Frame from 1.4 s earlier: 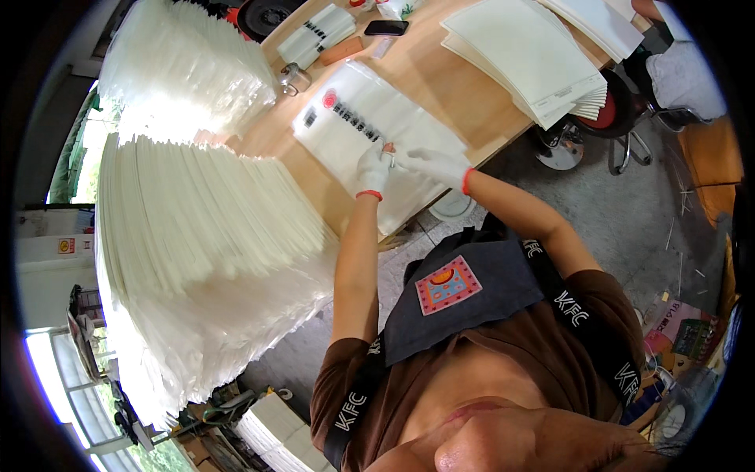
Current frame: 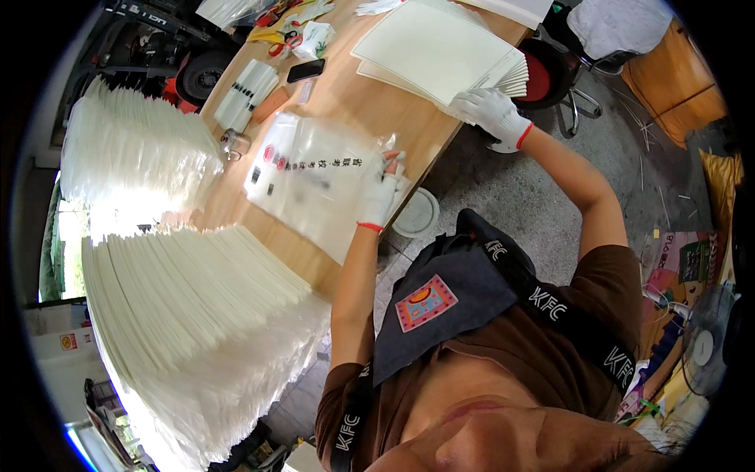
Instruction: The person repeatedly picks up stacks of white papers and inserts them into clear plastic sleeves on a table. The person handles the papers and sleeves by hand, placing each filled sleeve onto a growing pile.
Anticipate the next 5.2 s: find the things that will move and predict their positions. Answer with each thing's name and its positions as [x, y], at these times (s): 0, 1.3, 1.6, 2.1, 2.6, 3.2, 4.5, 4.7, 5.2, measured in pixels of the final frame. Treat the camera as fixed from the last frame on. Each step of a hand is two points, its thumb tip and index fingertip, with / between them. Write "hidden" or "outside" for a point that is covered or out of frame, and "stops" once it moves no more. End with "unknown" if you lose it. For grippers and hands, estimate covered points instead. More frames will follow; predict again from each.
clear printed plastic sleeve: [330, 171] [299, 224] [304, 198] [326, 197] [371, 219] [371, 206] hidden hidden hidden
stack of white papers: [436, 50] [388, 184] [382, 190] [351, 208] [365, 219] [360, 197] hidden hidden hidden
clear printed plastic sleeve: hidden hidden hidden [262, 184] [262, 184] [262, 184] [262, 184] [262, 184] [307, 196]
left hand: [394, 165]/[395, 156] [344, 203]/[329, 168] [392, 241]/[388, 227] [385, 218]/[385, 212] [384, 301]/[382, 311] [375, 283]/[379, 286] [354, 316]/[349, 312] [367, 223]/[358, 222] [339, 187]/[338, 193]
right hand: [465, 111]/[457, 101] [433, 183]/[439, 173] [394, 189]/[392, 187] [403, 205]/[393, 187] [465, 232]/[472, 227] [444, 188]/[444, 192] [330, 231]/[344, 241] [405, 225]/[415, 234] [358, 191]/[366, 197]

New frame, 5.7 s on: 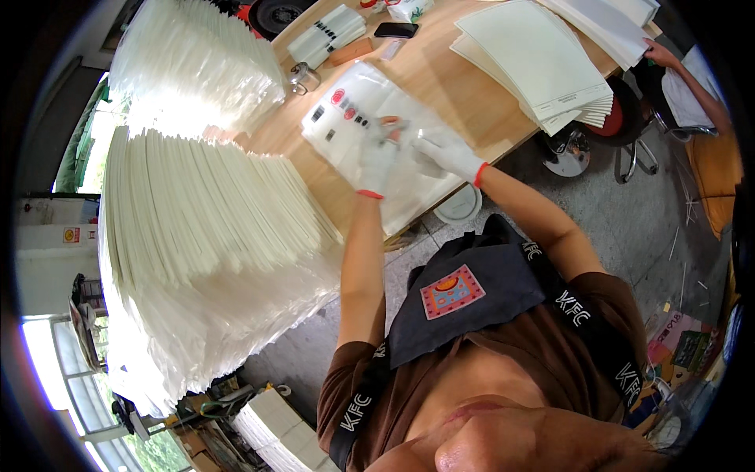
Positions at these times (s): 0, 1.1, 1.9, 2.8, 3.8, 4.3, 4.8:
clear printed plastic sleeve: [387, 142] [444, 132] [387, 165] [385, 175] [408, 177] [185, 221] [136, 258]
stack of white papers: [533, 57] [536, 102] [461, 163] [424, 189] [413, 164] [182, 197] [131, 251]
left hand: [395, 132]/[396, 122] [483, 114]/[494, 116] [402, 150]/[405, 121] [433, 215]/[435, 205] [398, 252]/[401, 253] [158, 342]/[150, 322] [146, 378]/[137, 386]
right hand: [422, 153]/[425, 157] [512, 166]/[514, 148] [509, 180]/[509, 175] [474, 160]/[473, 149] [489, 183]/[488, 181] [335, 144]/[316, 129] [127, 213]/[154, 218]

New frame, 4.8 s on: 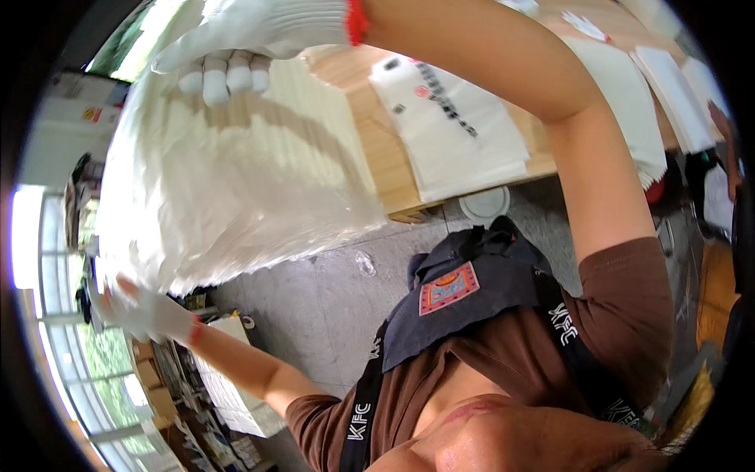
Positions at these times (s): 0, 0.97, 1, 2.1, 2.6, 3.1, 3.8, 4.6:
clear printed plastic sleeve: [454, 127] [465, 132] [464, 132] [480, 141] [495, 127] [492, 106] [491, 139] [447, 108]
stack of white papers: [625, 100] [625, 100] [625, 100] [625, 100] [625, 100] [631, 106] [600, 153] [537, 167]
left hand: [121, 264]/[108, 272] [433, 110]/[430, 111] [434, 109]/[430, 107] [463, 117]/[462, 107] [527, 193]/[542, 184] [538, 144]/[543, 139] [548, 198]/[552, 169] [483, 211]/[493, 198]
right hand: [186, 58]/[213, 78] [508, 162]/[498, 170] [502, 158]/[493, 165] [515, 172]/[517, 161] [499, 170]/[496, 160] [603, 152]/[607, 145] [571, 176]/[577, 167] [539, 168]/[531, 163]

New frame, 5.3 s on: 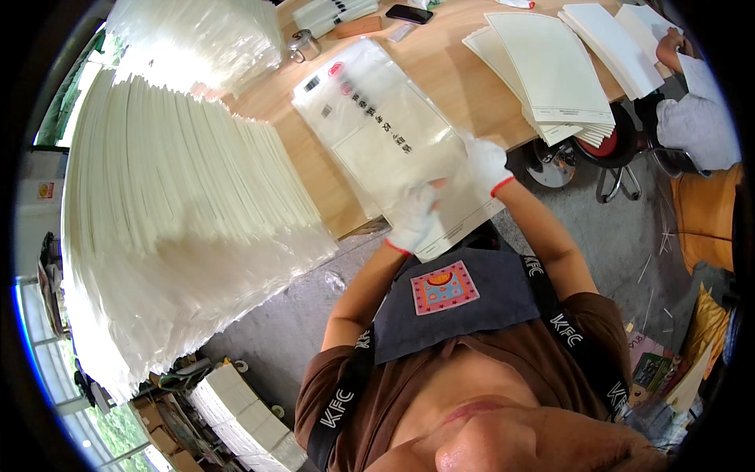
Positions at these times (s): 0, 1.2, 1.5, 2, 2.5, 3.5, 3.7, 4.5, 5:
clear printed plastic sleeve: [393, 147] [406, 157] [263, 127] [74, 243] hidden hidden hidden hidden hidden
stack of white papers: [415, 175] [402, 142] [248, 106] [74, 222] hidden hidden hidden hidden hidden
clear printed plastic sleeve: [352, 77] [352, 77] [352, 77] [352, 77] [352, 77] [408, 128] [444, 141] [431, 124] [425, 147]
stack of white papers: [551, 67] [551, 67] [551, 67] [551, 67] [551, 67] [551, 67] [551, 67] [561, 104] [529, 136]
left hand: [423, 199]/[427, 185] [387, 204]/[383, 205] [242, 233]/[226, 235] [82, 362]/[76, 362] [405, 160]/[401, 152] [412, 114]/[412, 105] [484, 184]/[497, 175] [490, 125]/[492, 121] [497, 194]/[499, 160]
right hand: [469, 152]/[468, 144] [461, 187]/[452, 181] [383, 126]/[365, 120] [61, 192]/[99, 201] [438, 138]/[434, 152] [429, 136]/[429, 139] [415, 152]/[416, 144] [519, 149]/[523, 137] [512, 158]/[513, 146]

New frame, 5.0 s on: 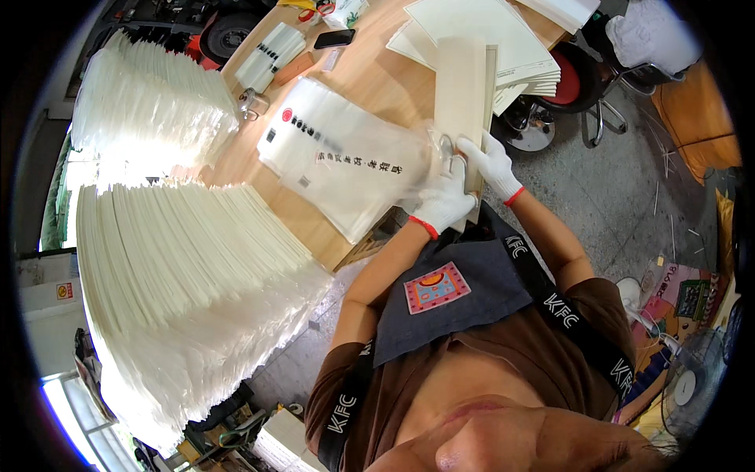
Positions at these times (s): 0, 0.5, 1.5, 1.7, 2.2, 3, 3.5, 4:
clear printed plastic sleeve: [360, 171] [329, 205] [366, 182] [379, 199] [381, 184] [74, 334] hidden hidden
stack of white papers: [465, 118] [401, 173] [378, 190] [384, 201] [372, 171] [65, 317] hidden hidden
clear printed plastic sleeve: [319, 139] [319, 139] [319, 139] [319, 139] [319, 139] [319, 139] [319, 139] [338, 156]
left hand: [460, 184]/[452, 150] [409, 202]/[409, 170] [377, 246]/[375, 248] [387, 285]/[382, 291] [378, 280]/[375, 281] unknown
right hand: [461, 145]/[462, 131] [445, 180]/[443, 169] [449, 181]/[453, 172] [474, 221]/[478, 218] [473, 192]/[479, 193] [89, 227]/[106, 232] [223, 181]/[243, 191] [410, 178]/[412, 192]

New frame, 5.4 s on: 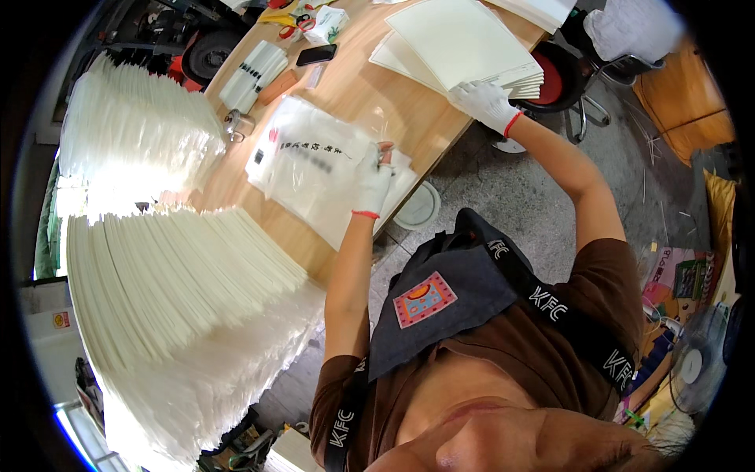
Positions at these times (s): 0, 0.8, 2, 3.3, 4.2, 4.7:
clear printed plastic sleeve: [330, 153] [348, 191] [318, 187] [351, 198] [99, 374] hidden
stack of white papers: [462, 42] [443, 130] [357, 200] [339, 187] [92, 355] hidden
left hand: [390, 155]/[391, 147] [432, 193]/[422, 161] [390, 183]/[390, 170] [356, 255]/[359, 259] [147, 455]/[146, 457] [360, 207]/[351, 202]
right hand: [462, 101]/[459, 92] [450, 148]/[448, 136] [385, 200]/[377, 181] [421, 190]/[416, 190] [80, 327]/[101, 320] [369, 173]/[374, 187]

